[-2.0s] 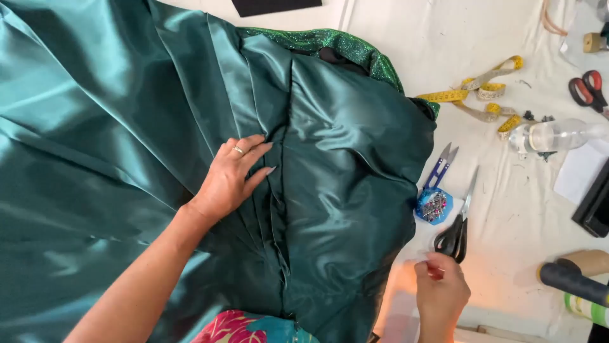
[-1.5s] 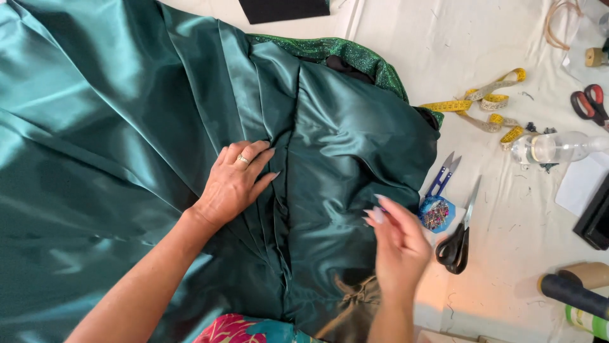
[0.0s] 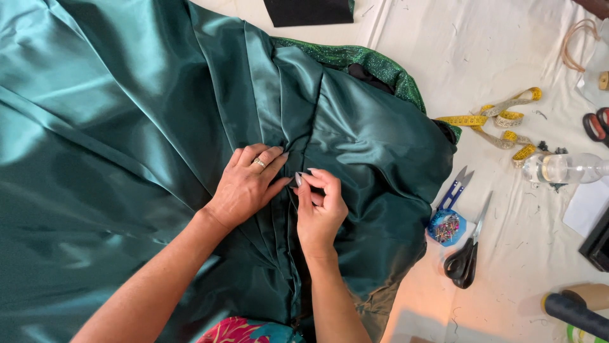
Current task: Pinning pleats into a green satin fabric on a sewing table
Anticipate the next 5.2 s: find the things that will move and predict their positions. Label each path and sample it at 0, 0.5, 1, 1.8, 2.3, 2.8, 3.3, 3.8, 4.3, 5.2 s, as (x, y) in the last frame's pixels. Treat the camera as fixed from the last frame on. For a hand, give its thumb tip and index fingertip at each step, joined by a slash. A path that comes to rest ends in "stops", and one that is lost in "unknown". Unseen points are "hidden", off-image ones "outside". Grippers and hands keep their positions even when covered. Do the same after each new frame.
left hand: (289, 177)/(284, 157) (287, 181)/(287, 177) (282, 187)/(285, 177) (277, 196)/(288, 175) (276, 196)/(285, 175) (273, 197)/(286, 174) (274, 199)/(286, 176) (272, 198)/(284, 176) (271, 198)/(282, 175) (270, 184)/(269, 165)
right hand: (303, 178)/(311, 171) (304, 176)/(310, 171) (306, 177)/(310, 171) (308, 167)/(311, 174) (306, 172)/(308, 172) (304, 174)/(304, 173) (306, 175)/(304, 174) (302, 176)/(301, 174) (299, 176)/(296, 171) (284, 193)/(302, 176)

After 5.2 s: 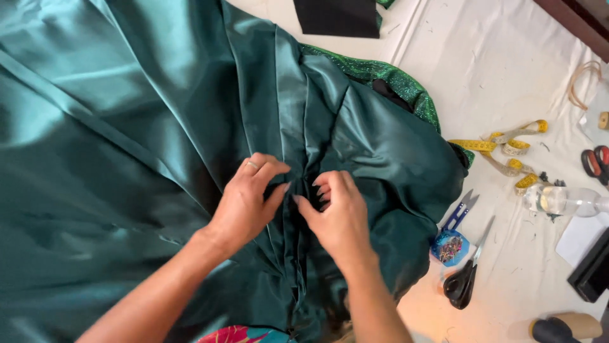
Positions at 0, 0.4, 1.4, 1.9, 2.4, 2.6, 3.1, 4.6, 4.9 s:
green satin dress fabric: (240, 176) (244, 183) (245, 163) (232, 160) (266, 155) (261, 157) (249, 160) (243, 166) (244, 165)
left hand: (286, 187)/(288, 169) (283, 195)/(281, 180) (316, 62)/(319, 56) (324, 23)/(302, 12) (343, 74)/(354, 62) (348, 136)/(342, 81) (336, 108)/(332, 71) (317, 121)/(324, 110) (316, 139)/(321, 128)
right hand: (299, 198)/(319, 183) (315, 187)/(319, 177) (267, 216)/(317, 171) (267, 219)/(310, 170) (272, 217)/(314, 170) (268, 226)/(311, 179) (264, 232)/(306, 185) (314, 176)/(316, 155) (313, 173)/(315, 154)

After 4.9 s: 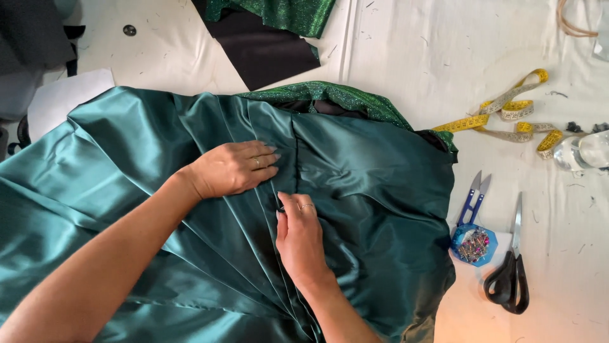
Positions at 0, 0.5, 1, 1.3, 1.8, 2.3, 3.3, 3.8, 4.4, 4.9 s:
green satin dress fabric: (214, 225) (213, 224) (215, 225) (215, 228) (214, 227) (213, 225) (210, 222) (211, 221) (276, 209) (276, 209)
left hand: (263, 184)/(275, 169) (268, 188)/(271, 174) (265, 214)/(265, 200) (267, 221)/(267, 188) (270, 223)/(272, 184) (269, 222)/(271, 180) (265, 205)/(268, 173) (273, 186)/(275, 159) (284, 203)/(268, 155) (284, 207)/(270, 158)
right hand: (283, 212)/(279, 194) (281, 212)/(278, 191) (280, 210)/(284, 189) (284, 206)/(279, 185) (280, 204)/(272, 186) (273, 211)/(275, 186) (279, 209)/(275, 187) (279, 211)/(275, 189) (263, 246)/(267, 223) (273, 269)/(270, 245)

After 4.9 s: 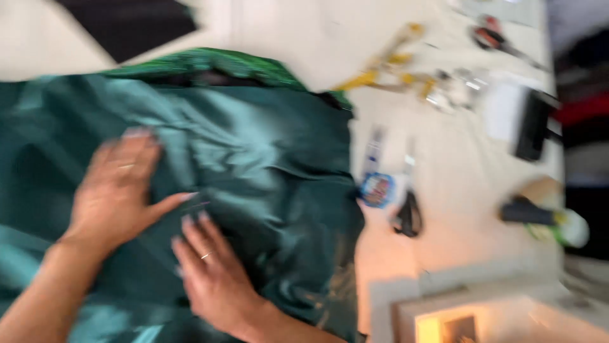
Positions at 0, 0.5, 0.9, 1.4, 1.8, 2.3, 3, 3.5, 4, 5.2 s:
white-headed sewing pin: hidden hidden hidden hidden hidden hidden (384, 197) (390, 193) (400, 187) (398, 191)
right hand: (183, 268)/(175, 243) (400, 204)/(402, 195) (391, 201)/(393, 191) (390, 202)/(391, 194) (396, 205)/(393, 193) (384, 196)/(389, 200) (383, 199)/(386, 194) (393, 195)/(398, 193) (404, 195)/(409, 182) (399, 193)/(400, 193)

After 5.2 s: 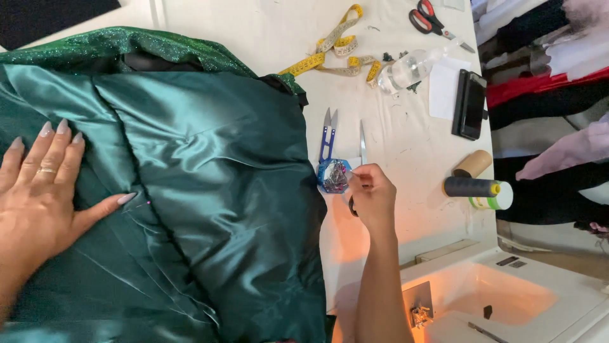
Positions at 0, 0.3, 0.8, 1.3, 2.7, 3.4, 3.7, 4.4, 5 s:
green satin dress fabric: (112, 210) (112, 210) (112, 210) (112, 210) (112, 210) (115, 235) (99, 236) (108, 216) (89, 221)
white-headed sewing pin: (349, 173) (356, 171) (367, 169) (117, 193) (105, 198) (110, 198) (109, 198) (106, 197) (112, 195)
left hand: (125, 199)/(77, 137) (124, 199)/(74, 141) (122, 202)/(66, 141) (124, 204)/(68, 146) (117, 208)/(74, 144) outside outside (10, 228)/(9, 241) (69, 175)/(61, 199)
right hand: (350, 175)/(352, 175) (354, 176)/(357, 162) (372, 174)/(375, 168) (133, 193)/(128, 181) (106, 199)/(109, 193) (115, 197)/(114, 197) (110, 202)/(114, 201) (110, 195)/(113, 192) (112, 196)/(120, 196)

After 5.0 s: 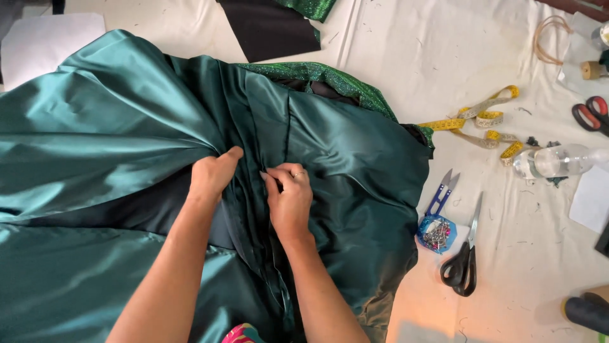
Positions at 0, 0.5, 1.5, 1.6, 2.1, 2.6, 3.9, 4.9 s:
green satin dress fabric: (211, 186) (212, 185) (216, 179) (216, 179) (216, 179) (215, 181) (218, 189) (221, 201)
left hand: (248, 148)/(231, 162) (266, 148)/(238, 154) (284, 140)/(251, 155) (284, 140)/(250, 154) (286, 143)/(251, 151) (279, 147)/(252, 154) (276, 220)/(267, 216) (264, 245)/(261, 242)
right hand: (265, 172)/(268, 174) (270, 171)/(271, 174) (273, 171)/(276, 172) (275, 169)/(276, 170) (271, 172)/(277, 175) (266, 173)/(275, 173) (278, 231)/(291, 229) (286, 283)/(297, 273)

